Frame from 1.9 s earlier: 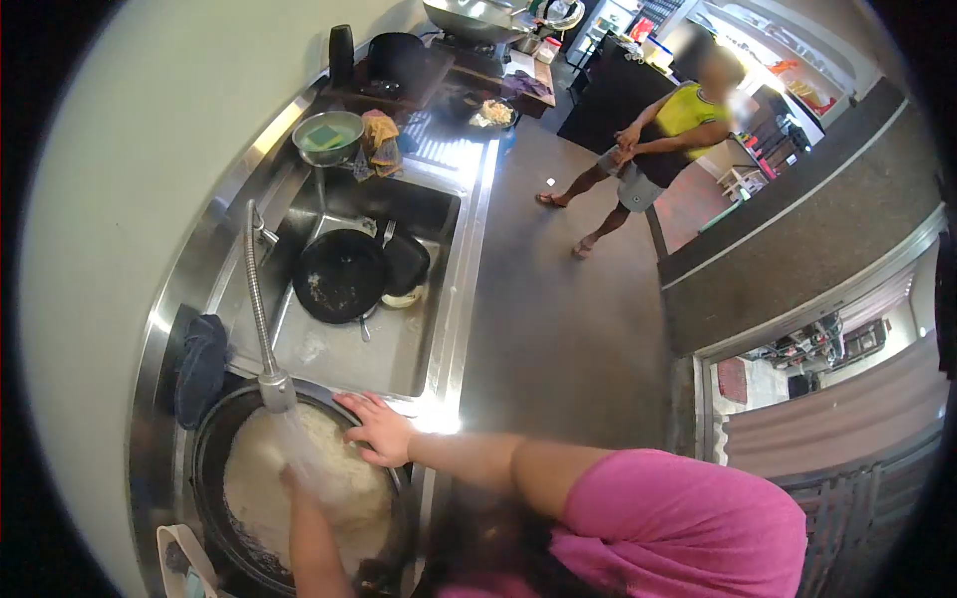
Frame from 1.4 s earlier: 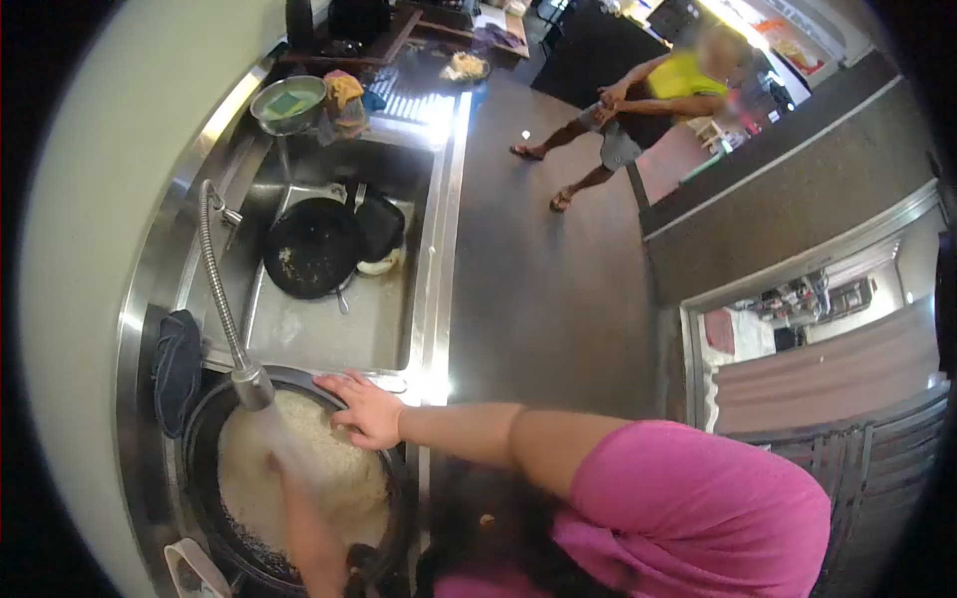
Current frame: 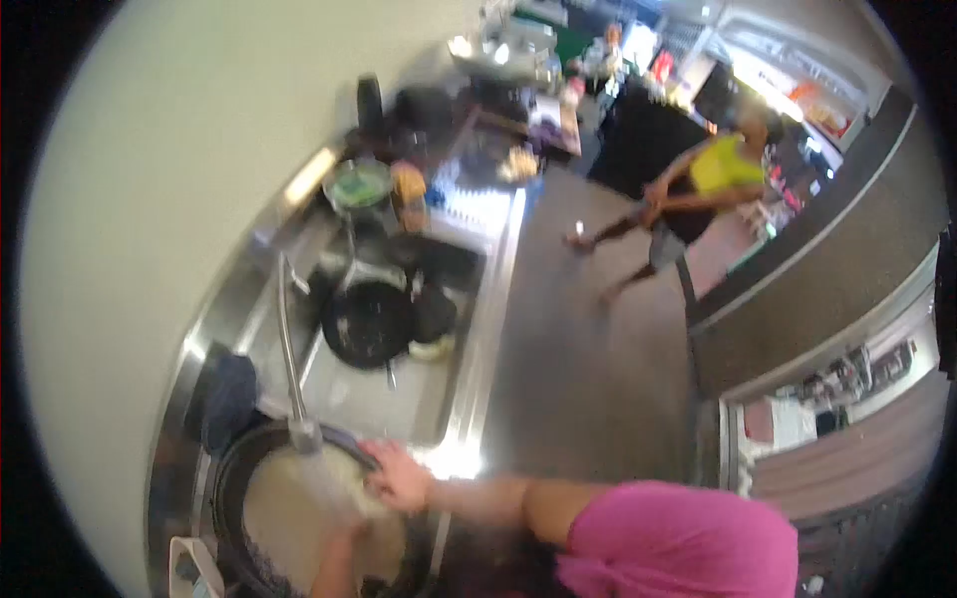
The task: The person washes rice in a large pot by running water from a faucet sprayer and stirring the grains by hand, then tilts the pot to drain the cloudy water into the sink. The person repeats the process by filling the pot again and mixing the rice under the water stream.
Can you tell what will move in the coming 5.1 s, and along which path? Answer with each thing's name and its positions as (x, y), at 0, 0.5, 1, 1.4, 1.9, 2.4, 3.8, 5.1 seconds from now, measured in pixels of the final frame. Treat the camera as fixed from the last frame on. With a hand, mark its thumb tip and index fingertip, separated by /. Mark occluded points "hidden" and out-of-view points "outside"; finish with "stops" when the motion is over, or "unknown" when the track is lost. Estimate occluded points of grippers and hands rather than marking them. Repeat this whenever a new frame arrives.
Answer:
left hand: (353, 504)/(341, 493) (352, 493)/(339, 482) (367, 495)/(353, 480) (344, 519)/(335, 518) (357, 509)/(355, 504) (343, 508)/(338, 511) (308, 537)/(298, 534) (318, 507)/(312, 514)

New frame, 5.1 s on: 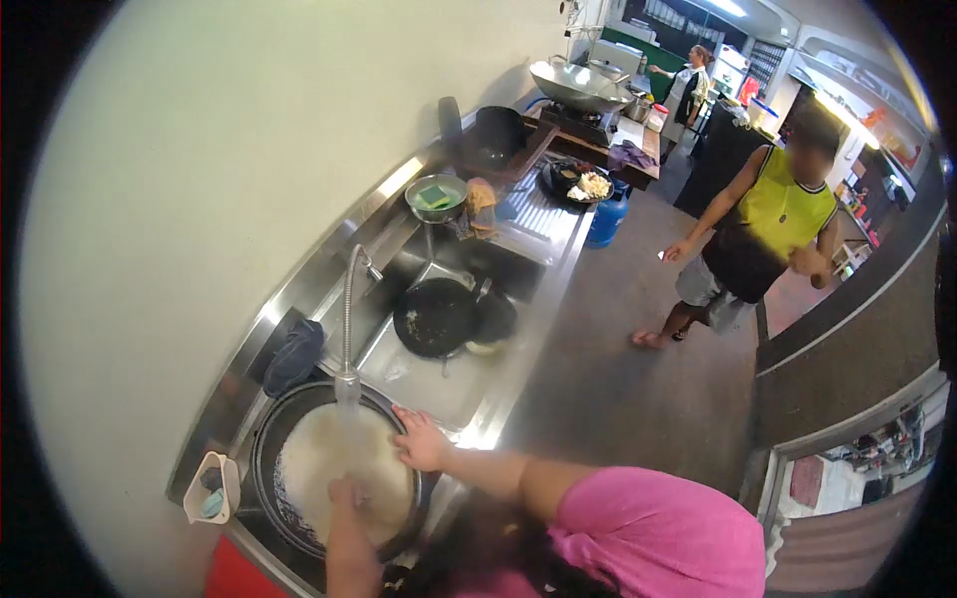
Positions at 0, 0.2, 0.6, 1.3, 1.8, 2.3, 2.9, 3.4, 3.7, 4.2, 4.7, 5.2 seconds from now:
left hand: (348, 461)/(342, 467) (328, 437)/(340, 441) (371, 418)/(360, 412) (343, 515)/(335, 519) (307, 485)/(322, 476) (298, 433)/(309, 434) (383, 441)/(374, 434) (372, 481)/(360, 475) (369, 456)/(363, 457) (390, 484)/(380, 474) (393, 468)/(380, 456) (374, 449)/(372, 448)
right hand: (402, 451)/(398, 437) (408, 448)/(399, 431) (407, 444)/(395, 427) (402, 437)/(393, 423) (402, 437)/(392, 423) (401, 436)/(391, 423) (396, 432)/(385, 417) (396, 432)/(384, 417) (395, 429)/(384, 415) stops

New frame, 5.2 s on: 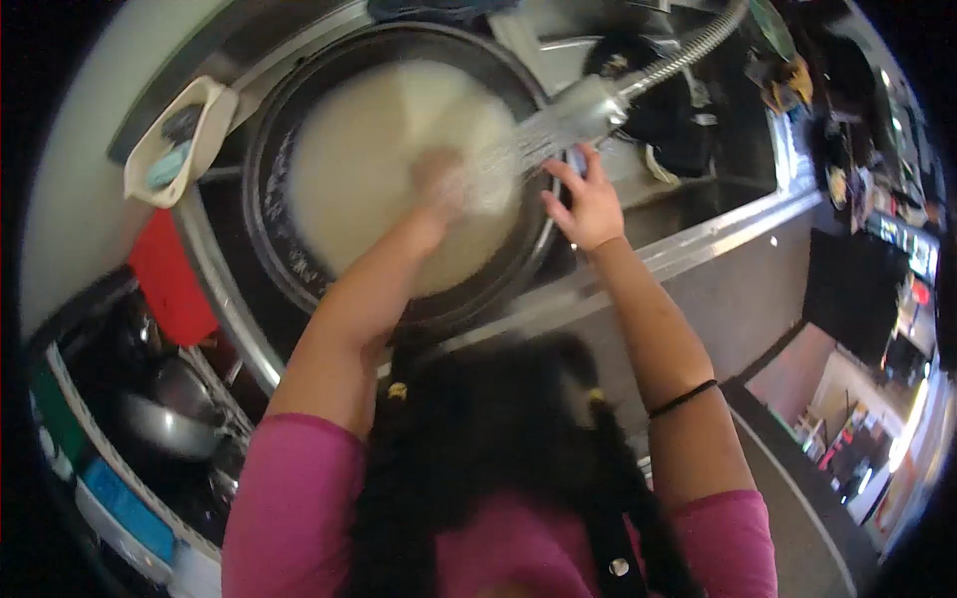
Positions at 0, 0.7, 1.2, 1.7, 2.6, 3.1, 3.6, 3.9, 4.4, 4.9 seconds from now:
left hand: (457, 168)/(453, 163) (345, 261)/(308, 221) (521, 219)/(523, 229) (507, 125)/(515, 126) (391, 116)/(363, 117) (427, 225)/(413, 189) (423, 172)/(416, 163) (436, 200)/(436, 188) (428, 172)/(428, 158) (400, 225)/(394, 207)
right hand: (546, 194)/(545, 160) (549, 193)/(548, 159) (552, 192)/(552, 161) (569, 195)/(572, 164) (570, 200)/(573, 162) (562, 208)/(565, 173) (569, 202)/(573, 179) stops

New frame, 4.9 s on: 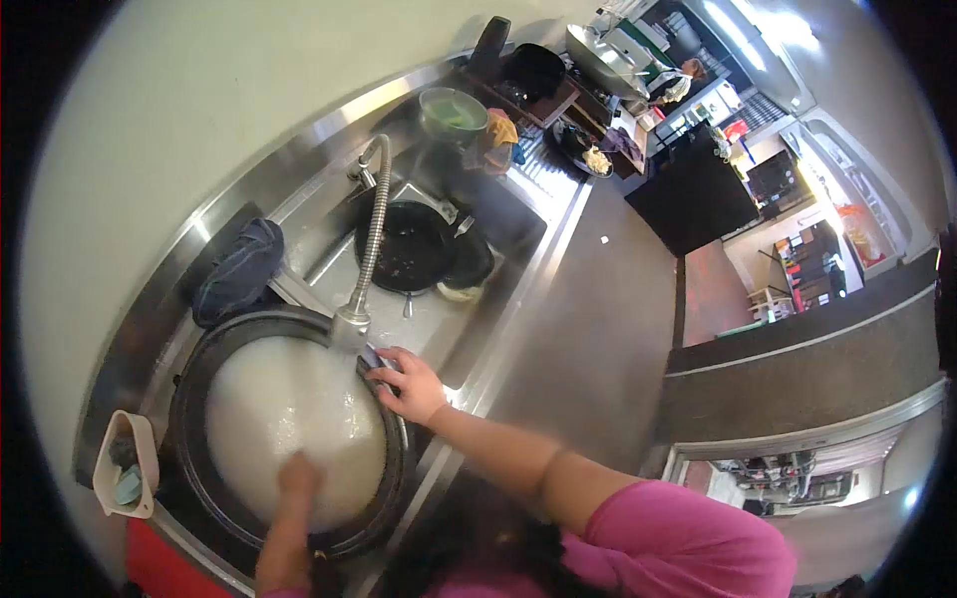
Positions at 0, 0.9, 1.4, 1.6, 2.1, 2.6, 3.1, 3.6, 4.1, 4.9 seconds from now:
left hand: (312, 464)/(300, 454) (343, 436)/(335, 422) (320, 389)/(318, 392) (345, 436)/(341, 430) (303, 493)/(264, 459) (316, 395)/(321, 382) (262, 447)/(238, 427) (299, 373)/(295, 371) (337, 424)/(336, 413) (347, 481)/(336, 473)
right hand: (384, 384)/(374, 372) (382, 382)/(374, 370) (376, 384)/(365, 373) (373, 386)/(364, 374) (376, 385)/(366, 374) (372, 386)/(362, 375) (375, 386)/(366, 375) (392, 358)/(385, 347) (378, 191)/(366, 185) (358, 174)/(368, 169)

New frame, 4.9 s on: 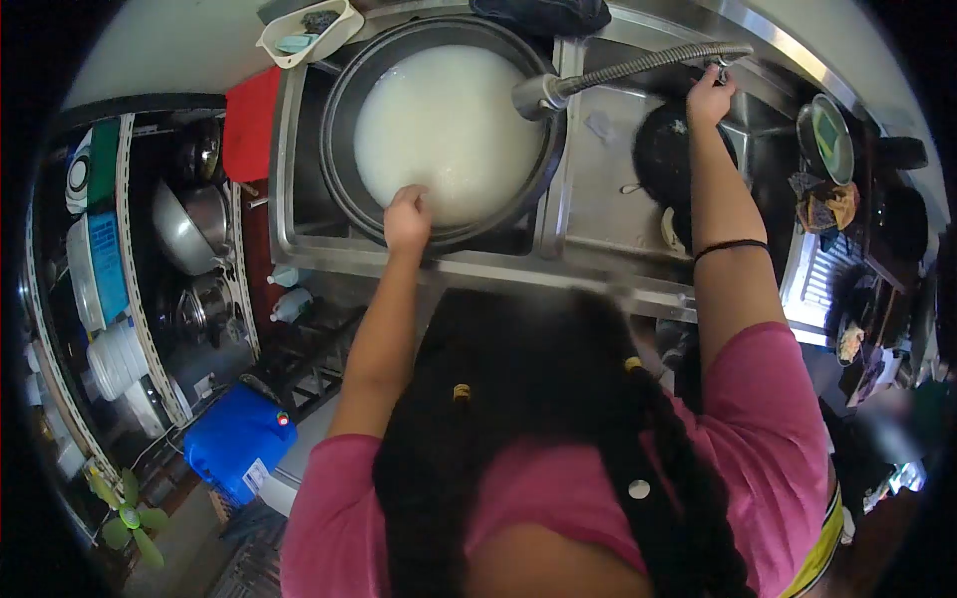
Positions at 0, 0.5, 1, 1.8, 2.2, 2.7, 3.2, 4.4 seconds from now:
metal faucet sprayer with flexible hose: (538, 96) (538, 96) (627, 181) (583, 155) stops
left hand: (420, 194)/(424, 183) (425, 187)/(421, 199) (428, 191)/(429, 196) (316, 140)/(385, 128) (286, 137)/(361, 125) (321, 98)/(310, 90) (339, 75)/(335, 84) (325, 122)/(340, 123)
right hand: (711, 60)/(724, 70) (696, 69)/(727, 80) (604, 180)/(625, 163) (395, 204)/(400, 184) (364, 173)/(368, 171) (488, 194)/(504, 194) (501, 195)/(515, 202) (425, 210)/(437, 206)

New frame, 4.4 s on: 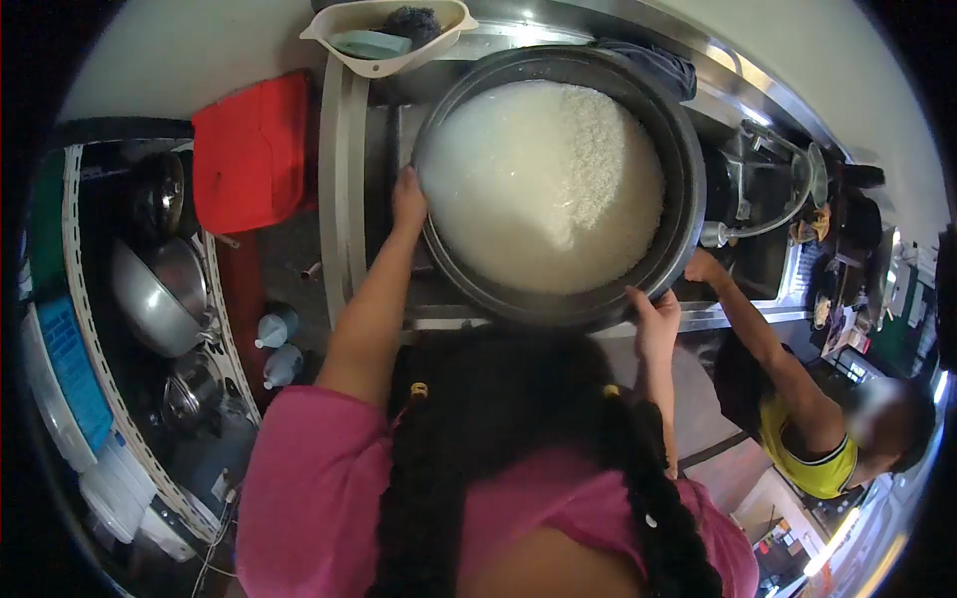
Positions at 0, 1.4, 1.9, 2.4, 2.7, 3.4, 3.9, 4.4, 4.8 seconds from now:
large dark pot of rice: (558, 187) (566, 185) (572, 184) (575, 185) stops
left hand: (408, 159)/(414, 160) (416, 166)/(419, 169) (419, 168)/(424, 167) (423, 174)/(424, 165) (425, 177)/(422, 168) (428, 170)/(425, 164) stops
right hand: (631, 286)/(634, 281) (625, 291)/(631, 288) (625, 294)/(631, 289) (625, 299)/(631, 290) (622, 301)/(629, 297) stops

